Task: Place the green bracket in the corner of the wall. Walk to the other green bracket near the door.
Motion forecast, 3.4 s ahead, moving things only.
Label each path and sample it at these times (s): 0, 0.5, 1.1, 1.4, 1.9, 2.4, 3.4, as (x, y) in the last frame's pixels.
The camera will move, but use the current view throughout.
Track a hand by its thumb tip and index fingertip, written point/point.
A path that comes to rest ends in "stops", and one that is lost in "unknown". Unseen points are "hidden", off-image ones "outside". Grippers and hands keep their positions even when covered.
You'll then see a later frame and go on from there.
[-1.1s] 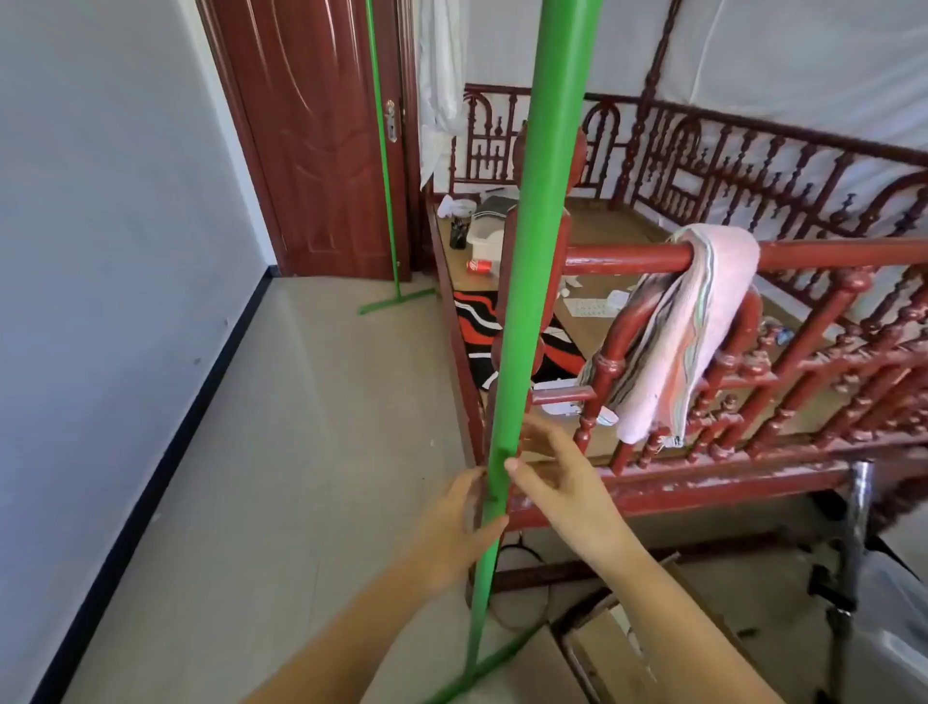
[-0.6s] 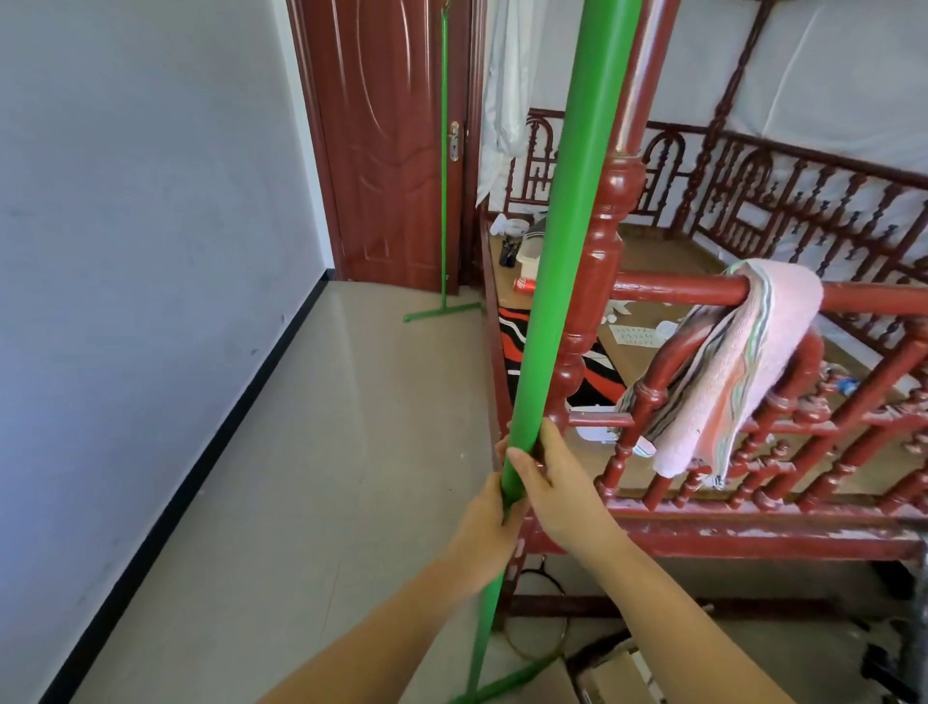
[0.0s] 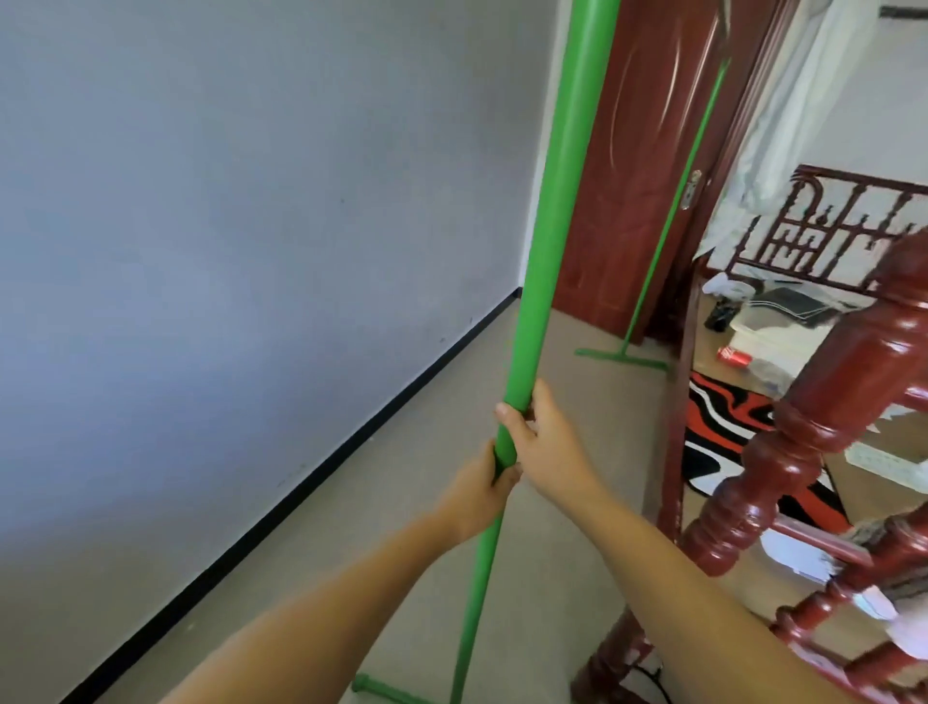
green pipe clothes rack: (531, 334) (279, 295) outside outside outside outside (661, 186)
left hand: (521, 463)/(519, 455) (298, 399)/(300, 395) (62, 439)/(61, 438) outside outside outside (224, 599)/(221, 540)
right hand: (498, 402)/(505, 401) (246, 335)/(265, 330) outside outside outside outside (380, 588)/(416, 545)

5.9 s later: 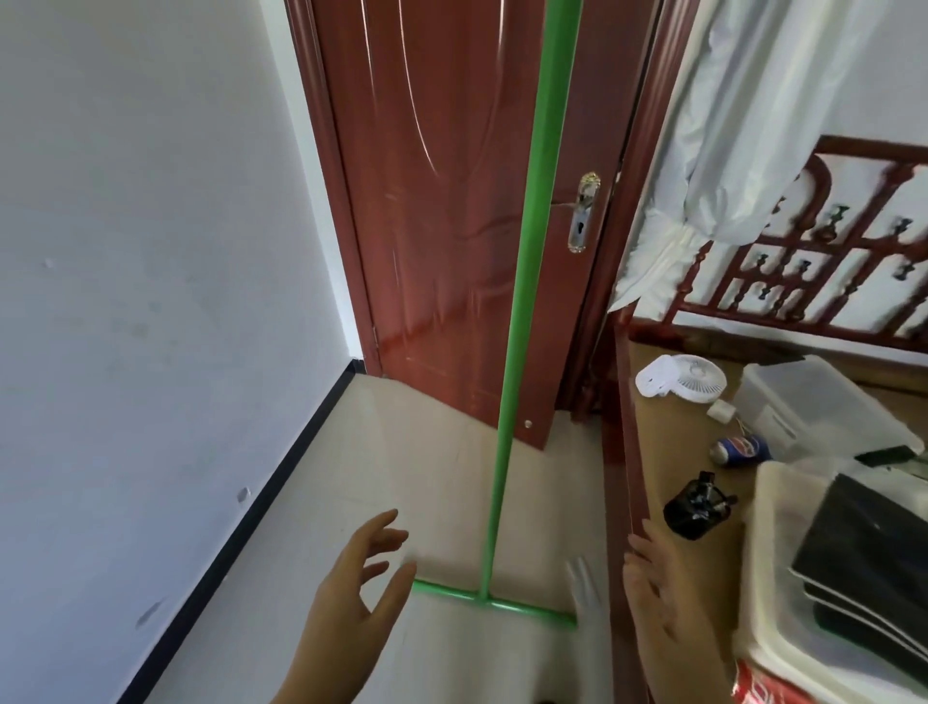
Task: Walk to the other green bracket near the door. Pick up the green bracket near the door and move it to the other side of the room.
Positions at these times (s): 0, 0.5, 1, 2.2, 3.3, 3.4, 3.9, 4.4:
green pipe clothes rack: (522, 312) (522, 312) (441, 241) (139, 178) outside outside (45, 107) (49, 100)
left hand: (411, 568)/(407, 522) (516, 381)/(495, 353) (483, 352)/(469, 357) (248, 283)/(247, 295) (180, 268)/(176, 306) (191, 287)/(186, 300) (223, 289)/(203, 300) (218, 281)/(210, 288)

